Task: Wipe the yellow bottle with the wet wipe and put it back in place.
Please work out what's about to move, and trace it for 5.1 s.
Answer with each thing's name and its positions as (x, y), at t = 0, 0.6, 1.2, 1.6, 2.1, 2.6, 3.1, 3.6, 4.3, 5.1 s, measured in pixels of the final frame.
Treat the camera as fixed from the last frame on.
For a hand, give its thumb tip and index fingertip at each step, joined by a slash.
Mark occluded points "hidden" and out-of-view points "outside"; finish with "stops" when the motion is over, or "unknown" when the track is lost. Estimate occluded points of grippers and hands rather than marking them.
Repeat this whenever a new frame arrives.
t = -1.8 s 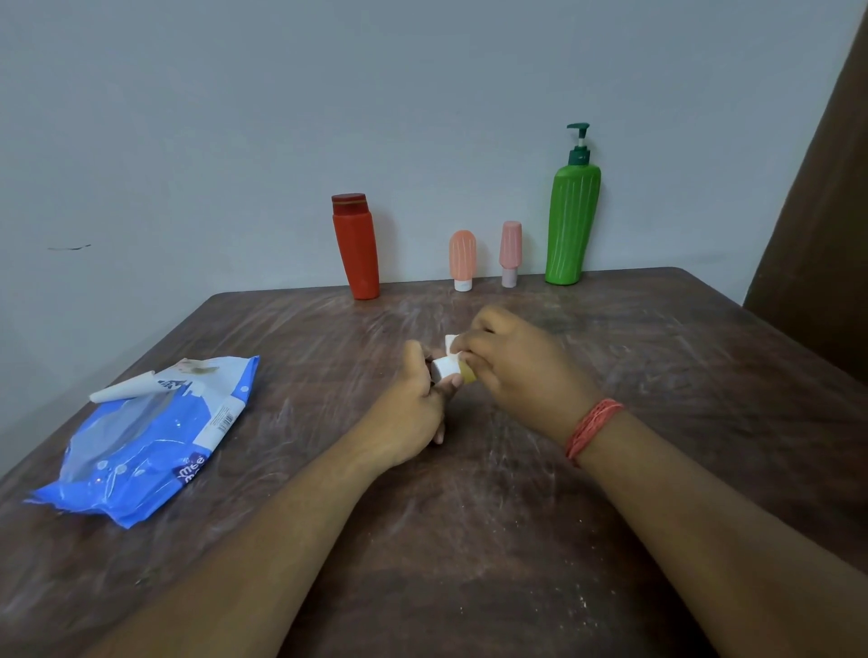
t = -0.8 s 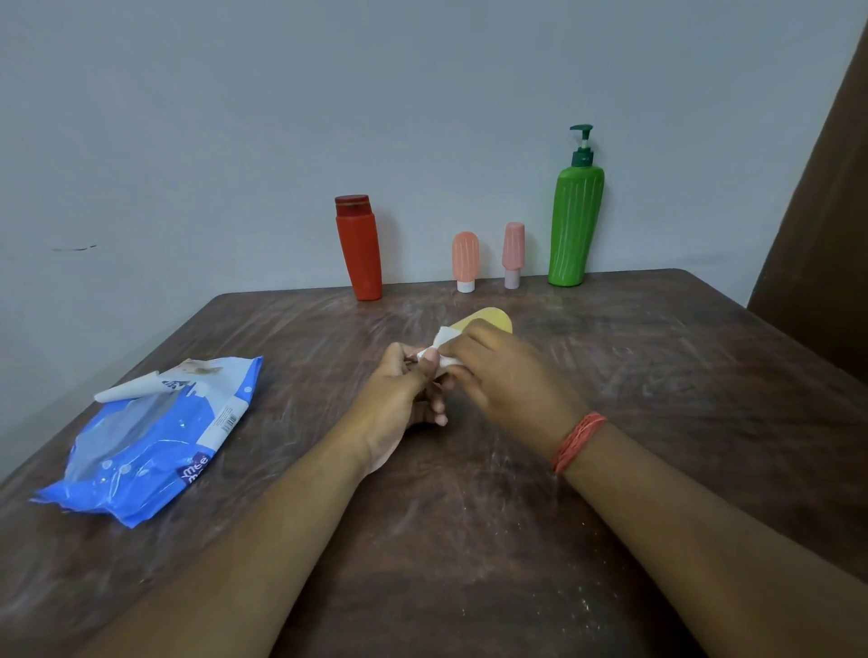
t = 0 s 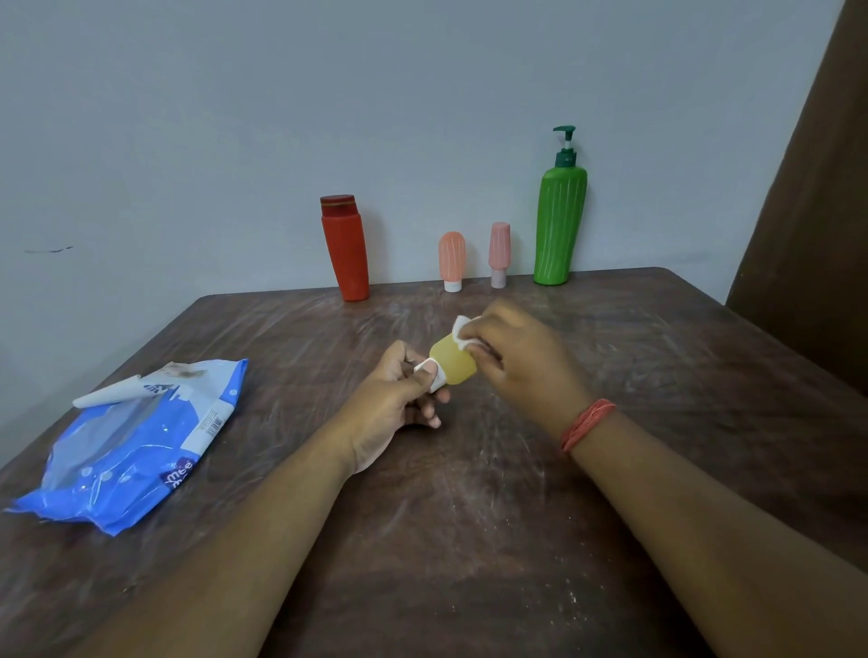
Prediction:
yellow bottle with white cap: (456, 358) (472, 370) (473, 374) (471, 371) (455, 317) (448, 320) (469, 343) (461, 340) (452, 326) (430, 321)
white wet wipe: (464, 331) (474, 336) (491, 352) (476, 347) (439, 336) (444, 329) (495, 297) (480, 312) (481, 308) (436, 351)
left hand: (434, 363)/(426, 374) (448, 375)/(439, 376) (452, 375)/(443, 374) (447, 374)/(437, 373) (430, 348)/(426, 359) (432, 352)/(422, 365) (446, 370)/(435, 369) (441, 363)/(434, 370) (425, 353)/(422, 367) (427, 349)/(419, 363)
right hand: (471, 348)/(465, 340) (489, 344)/(476, 338) (496, 341)/(484, 341) (486, 341)/(476, 340) (452, 367)/(440, 354) (462, 349)/(451, 338) (507, 314)/(498, 303) (489, 328)/(483, 319) (493, 319)/(479, 306) (444, 364)/(438, 360)

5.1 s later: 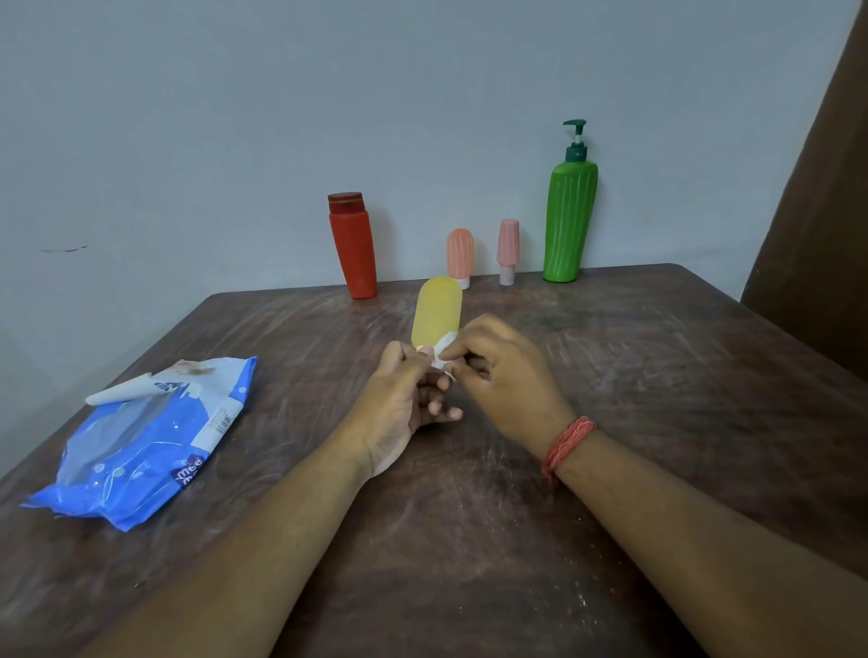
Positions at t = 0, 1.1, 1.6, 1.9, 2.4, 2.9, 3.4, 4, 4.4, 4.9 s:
yellow bottle with white cap: (437, 319) (463, 331) (462, 330) (469, 331) (438, 311) (484, 337) (475, 326) (478, 343) (462, 327) (461, 318)
white wet wipe: (443, 349) (475, 316) (465, 323) (488, 305) (452, 363) (510, 289) (446, 333) (483, 303) (487, 311) (496, 328)
left hand: (434, 347)/(426, 361) (462, 365)/(452, 370) (466, 365)/(454, 369) (465, 365)/(454, 370) (436, 345)/(428, 356) (476, 374)/(464, 376) (464, 367)/(450, 371) (468, 366)/(454, 372) (447, 352)/(437, 361) (452, 352)/(439, 365)
right hand: (451, 362)/(445, 358) (493, 330)/(477, 321) (487, 335)/(470, 325) (503, 322)/(488, 306) (461, 360)/(455, 356) (521, 305)/(508, 290) (473, 352)/(447, 351) (508, 327)/(487, 313) (504, 326)/(488, 315) (496, 320)/(489, 311)

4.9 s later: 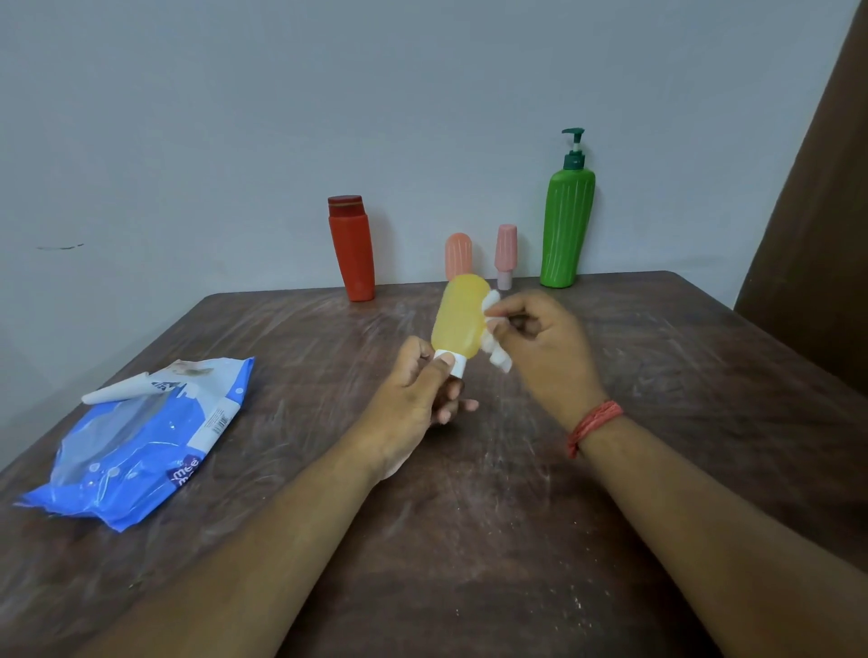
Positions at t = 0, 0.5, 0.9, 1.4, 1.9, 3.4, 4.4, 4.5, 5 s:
yellow bottle with white cap: (460, 322) (454, 320) (439, 316) (460, 319) (467, 346) (459, 345) (455, 335) (453, 335) (457, 326)
white wet wipe: (494, 332) (482, 332) (458, 341) (433, 335) (481, 300) (448, 328) (456, 323) (472, 314) (435, 342)
left hand: (450, 355)/(437, 368) (448, 354)/(433, 369) (430, 354)/(458, 355) (434, 348)/(445, 356) (429, 345)/(456, 356) (426, 346)/(456, 360) (418, 340)/(454, 356) (414, 340)/(450, 355) (423, 344)/(454, 358)
right hand: (494, 324)/(488, 315) (487, 324)/(482, 321) (463, 344)/(455, 335) (464, 368)/(440, 355) (511, 328)/(487, 306) (480, 352)/(462, 340) (489, 349)/(469, 342) (500, 344)/(480, 332) (471, 373)/(452, 365)

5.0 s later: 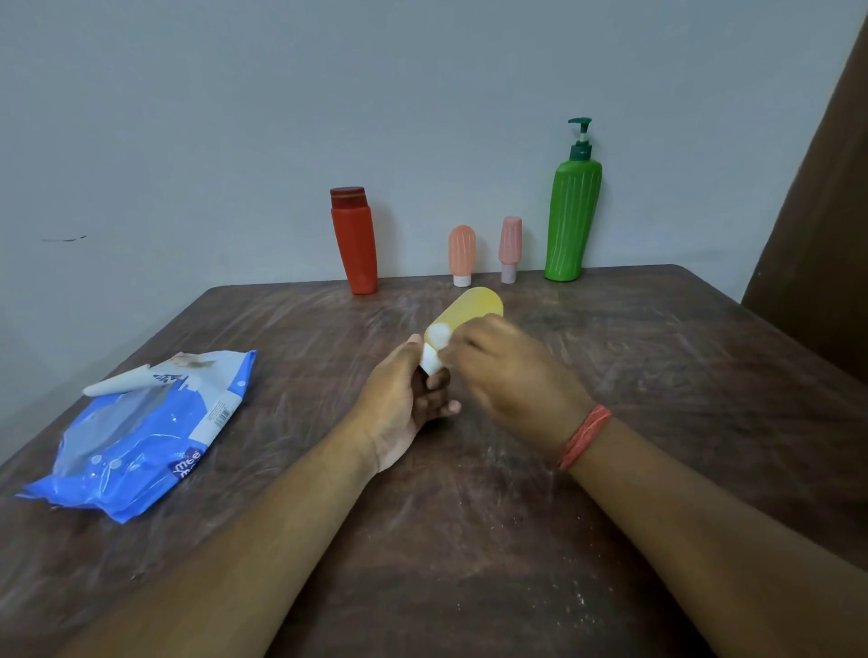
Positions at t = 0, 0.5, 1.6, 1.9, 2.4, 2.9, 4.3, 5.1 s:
yellow bottle with white cap: (461, 319) (478, 333) (449, 318) (472, 327) (450, 314) (428, 308) (465, 334) (464, 321)
white wet wipe: (438, 335) (435, 332) (441, 333) (517, 293) (487, 316) (453, 362) (461, 302) (493, 324)
left hand: (426, 338)/(458, 352) (440, 343)/(468, 349) (413, 333)/(449, 346) (429, 337)/(458, 349) (413, 325)/(448, 342) (409, 325)/(438, 337) (443, 340)/(445, 362) (432, 336)/(462, 349)
right hand: (474, 367)/(455, 359) (463, 365)/(443, 354) (472, 360)/(458, 354) (531, 305)/(521, 299) (485, 311)/(490, 296) (442, 352)/(448, 341) (485, 331)/(469, 317) (493, 312)/(495, 301)

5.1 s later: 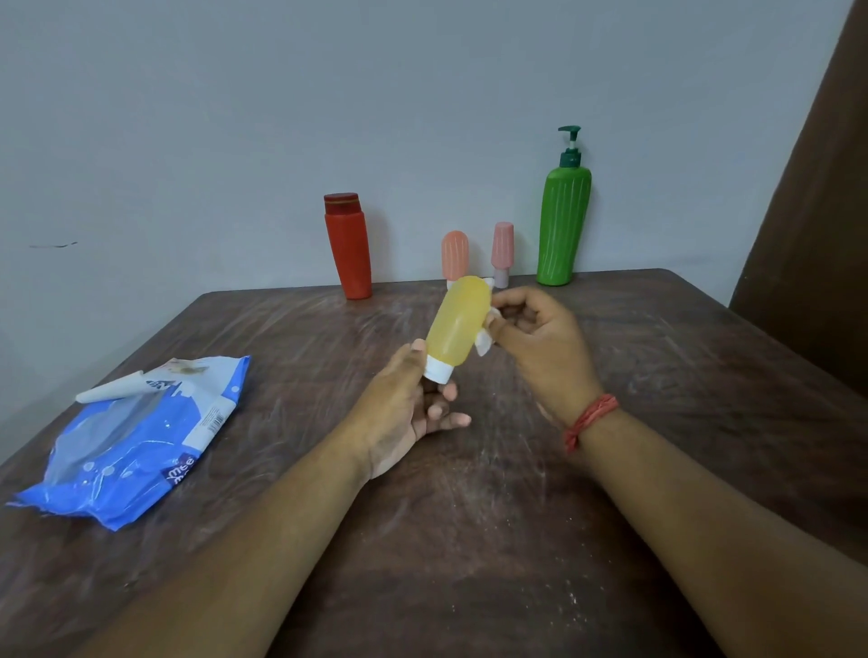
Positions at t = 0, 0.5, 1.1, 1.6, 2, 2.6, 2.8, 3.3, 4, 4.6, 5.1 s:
yellow bottle with white cap: (457, 326) (431, 333) (437, 319) (451, 326) (457, 337) (459, 323) (460, 322) (468, 347) (473, 348) (461, 330) (447, 322)
white wet wipe: (486, 328) (450, 368) (460, 335) (464, 340) (461, 329) (439, 335) (434, 338) (476, 319) (485, 313) (440, 340) (452, 337)
left hand: (425, 340)/(455, 353) (400, 336)/(421, 345) (421, 339)/(444, 354) (430, 340)/(443, 358) (438, 343)/(449, 362) (437, 343)/(442, 367) (435, 345)/(440, 368) (444, 348)/(444, 373) (447, 351)/(448, 375) (432, 347)/(447, 368) (421, 338)/(441, 350)
right hand: (485, 317)/(486, 306) (448, 351)/(446, 340) (468, 338)/(456, 321) (464, 326)/(472, 319) (481, 333)/(465, 310) (465, 353)/(448, 344) (458, 357)/(447, 347) (490, 326)/(483, 319) (500, 324)/(491, 314) (454, 355)/(448, 356) (467, 347)/(459, 342)

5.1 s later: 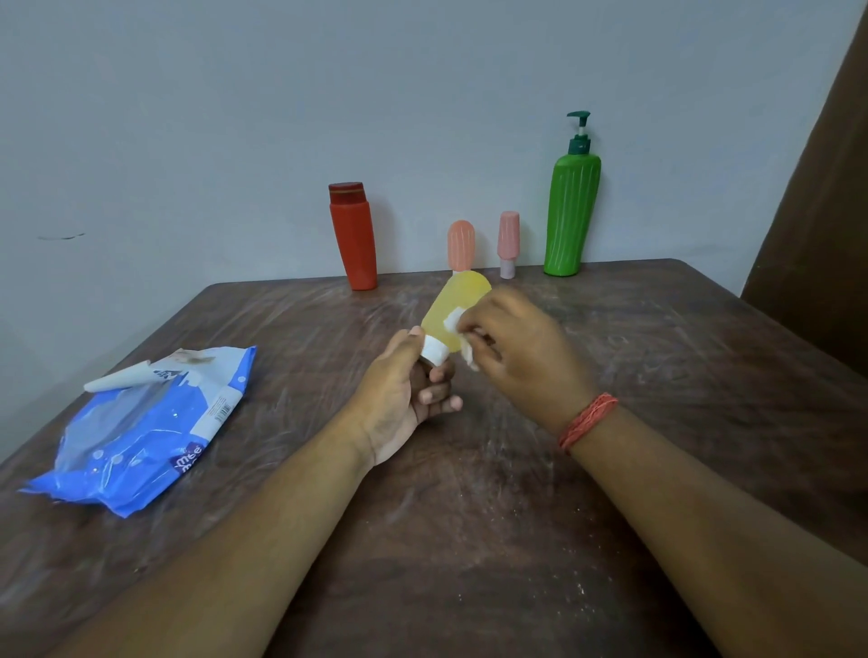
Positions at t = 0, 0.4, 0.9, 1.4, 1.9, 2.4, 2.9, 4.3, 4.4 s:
yellow bottle with white cap: (453, 312) (450, 309) (474, 334) (472, 323) (463, 311) (454, 309) (454, 304) (411, 307) (408, 303)
white wet wipe: (458, 327) (444, 330) (498, 302) (506, 307) (485, 340) (456, 361) (465, 350) (455, 353) (456, 347)
left hand: (427, 328)/(447, 340) (421, 329)/(445, 339) (448, 345)/(458, 360) (429, 333)/(454, 345) (415, 319)/(456, 337) (408, 318)/(460, 345) (418, 316)/(439, 343) (440, 328)/(443, 329) (438, 327)/(438, 322)
right hand: (473, 337)/(465, 332) (461, 353)/(449, 349) (508, 308)/(497, 292) (519, 282)/(472, 291) (478, 307)/(448, 321) (458, 329)/(452, 332) (440, 343)/(437, 346) (446, 349)/(450, 349) (447, 342)/(440, 351)

